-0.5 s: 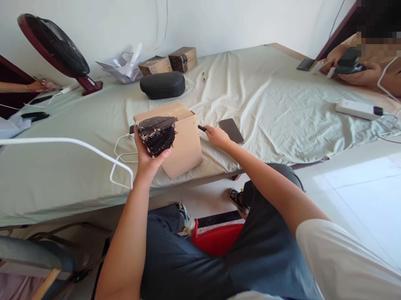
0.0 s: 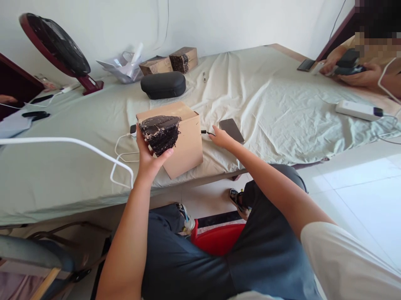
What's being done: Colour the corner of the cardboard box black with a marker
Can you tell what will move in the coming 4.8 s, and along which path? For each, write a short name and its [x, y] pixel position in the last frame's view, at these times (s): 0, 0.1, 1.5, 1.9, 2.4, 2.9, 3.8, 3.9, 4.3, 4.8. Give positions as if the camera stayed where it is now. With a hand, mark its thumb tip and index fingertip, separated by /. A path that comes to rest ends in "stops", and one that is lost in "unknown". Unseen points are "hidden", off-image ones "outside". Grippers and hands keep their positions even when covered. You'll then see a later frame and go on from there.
cardboard box with blackened corner: [170, 138] [170, 138] [181, 135] [182, 136] [182, 136] [182, 136] [182, 136] [182, 136] [184, 137] [184, 139]
black marker pen: [212, 134] [213, 136] [224, 153] [227, 149] [232, 148] [228, 154] [231, 151] [231, 151] [228, 146] [227, 142]
left hand: [174, 152]/[142, 122] [174, 151]/[142, 122] [204, 144]/[181, 119] [205, 148]/[184, 120] [203, 148]/[183, 122] [202, 147]/[182, 121] [203, 148]/[183, 122] [202, 149]/[182, 122] [198, 158]/[175, 127] [196, 163]/[171, 134]
right hand: [210, 136]/[212, 126] [214, 139]/[212, 126] [201, 147]/[202, 149] [203, 142]/[206, 144] [207, 139]/[211, 140] [204, 148]/[206, 151] [208, 141]/[210, 143] [209, 142]/[211, 142] [205, 141]/[210, 141] [204, 136]/[209, 137]

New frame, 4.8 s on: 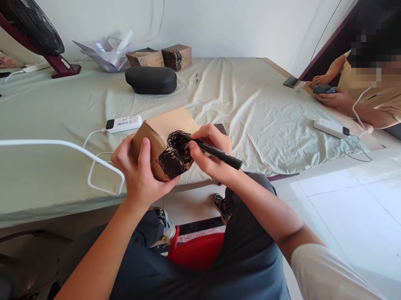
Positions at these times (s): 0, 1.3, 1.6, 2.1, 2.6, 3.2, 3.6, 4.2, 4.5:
cardboard box with blackened corner: [165, 142] [155, 146] [135, 143] [131, 139] [132, 140] [131, 140] [132, 139] stops
black marker pen: [213, 151] [221, 140] [233, 127] [206, 133] [200, 137] [195, 136] [189, 134] [190, 130] [193, 132]
black marker cap: hidden hidden [187, 134] [187, 134] [187, 134] [184, 133] [179, 130] [183, 124] [185, 126]
left hand: [178, 169]/[148, 137] [168, 178]/[119, 148] [153, 170]/[90, 137] [145, 163]/[90, 134] [144, 162]/[91, 135] [143, 162]/[90, 135] [145, 162]/[92, 135] stops
right hand: [187, 143]/[193, 144] [192, 140]/[202, 145] [211, 115]/[215, 122] [203, 134]/[201, 126] [200, 142]/[197, 137] [197, 139]/[192, 135] [186, 136]/[188, 129] [189, 133]/[184, 129] [197, 131]/[190, 127]

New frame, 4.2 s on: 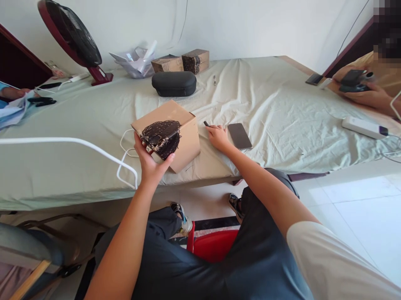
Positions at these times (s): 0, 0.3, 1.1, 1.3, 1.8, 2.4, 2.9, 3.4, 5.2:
cardboard box with blackened corner: [167, 135] [167, 135] [177, 104] [190, 92] [199, 124] [186, 135] [196, 127] [170, 121] hidden
black marker pen: [210, 129] [213, 131] hidden hidden hidden [233, 138] stops
black smartphone: [239, 136] [239, 136] [239, 136] [238, 136] [236, 136] [234, 136] [254, 111] [209, 145] [184, 151]
left hand: [175, 156]/[136, 131] [176, 156]/[136, 130] [162, 133]/[161, 116] [172, 140]/[149, 104] [189, 152]/[169, 118] [172, 141]/[152, 110] [185, 135]/[180, 107] [176, 138]/[152, 104] unknown
right hand: [210, 132]/[204, 129] [218, 130]/[210, 126] [220, 132]/[219, 100] [232, 133]/[231, 89] [235, 155]/[243, 97] [229, 140]/[240, 127] [270, 97]/[245, 104] [226, 124]/[194, 137] [197, 134]/[176, 159]

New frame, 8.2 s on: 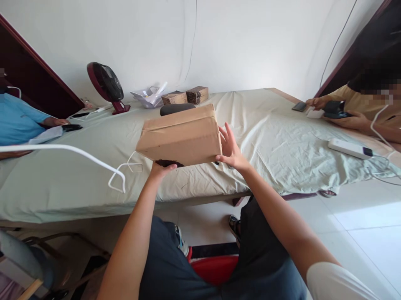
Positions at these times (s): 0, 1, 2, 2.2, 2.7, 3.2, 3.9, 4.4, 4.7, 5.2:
cardboard box with blackened corner: [180, 137] [196, 159] [181, 147] [187, 154] [190, 150] [186, 153] stops
left hand: [178, 164]/[171, 152] [185, 168]/[174, 147] [169, 154]/[178, 147] [162, 155]/[177, 154] [172, 156]/[173, 149] [170, 168]/[171, 146] [169, 164]/[166, 141] [167, 159]/[169, 145] [169, 157]/[169, 148] [170, 154]/[164, 144]
right hand: [216, 158]/[226, 119] [225, 133]/[208, 137] [197, 158]/[201, 135] [203, 147]/[196, 147] unknown

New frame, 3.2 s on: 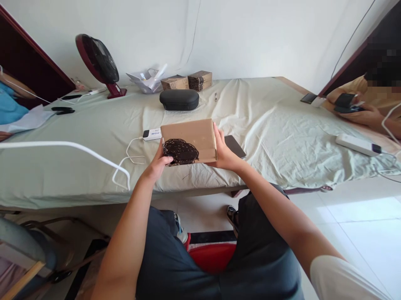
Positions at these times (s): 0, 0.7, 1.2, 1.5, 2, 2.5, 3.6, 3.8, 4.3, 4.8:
left hand: [172, 158]/[173, 134] [170, 154]/[167, 129] [169, 148]/[171, 133] [171, 146]/[170, 136] [172, 143]/[166, 131] [170, 146]/[167, 136] [170, 147]/[169, 144] [171, 148]/[163, 140] [181, 153]/[174, 135] [180, 153]/[169, 134]
right hand: [199, 166]/[212, 121] [195, 167]/[209, 120] [195, 163]/[206, 123] [194, 163]/[206, 124] [193, 160]/[207, 125] [193, 161]/[205, 125] [208, 152]/[207, 123] [218, 145]/[215, 124] [215, 148]/[211, 140] [212, 149]/[211, 145]

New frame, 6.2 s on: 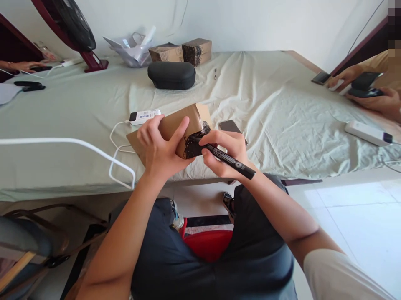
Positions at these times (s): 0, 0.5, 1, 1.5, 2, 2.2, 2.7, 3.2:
cardboard box with blackened corner: [174, 133] [170, 132] [171, 133] [170, 132] [168, 132] [168, 132] [169, 130] [179, 118]
black marker pen: [228, 160] [213, 157] [213, 156] [213, 156] [214, 157] [216, 156] [220, 151] [224, 148]
left hand: [193, 149]/[185, 119] [196, 145]/[188, 115] [195, 146]/[188, 116] [196, 146]/[186, 115] [194, 146]/[184, 115] [193, 146]/[184, 114] [190, 144]/[174, 110] [183, 143]/[144, 101]
right hand: [206, 148]/[202, 151] [199, 147]/[195, 148] [199, 148]/[196, 150] [198, 150]/[194, 152] [197, 153]/[193, 156] [200, 154]/[196, 156] [207, 147]/[207, 150] [211, 140]/[210, 137]

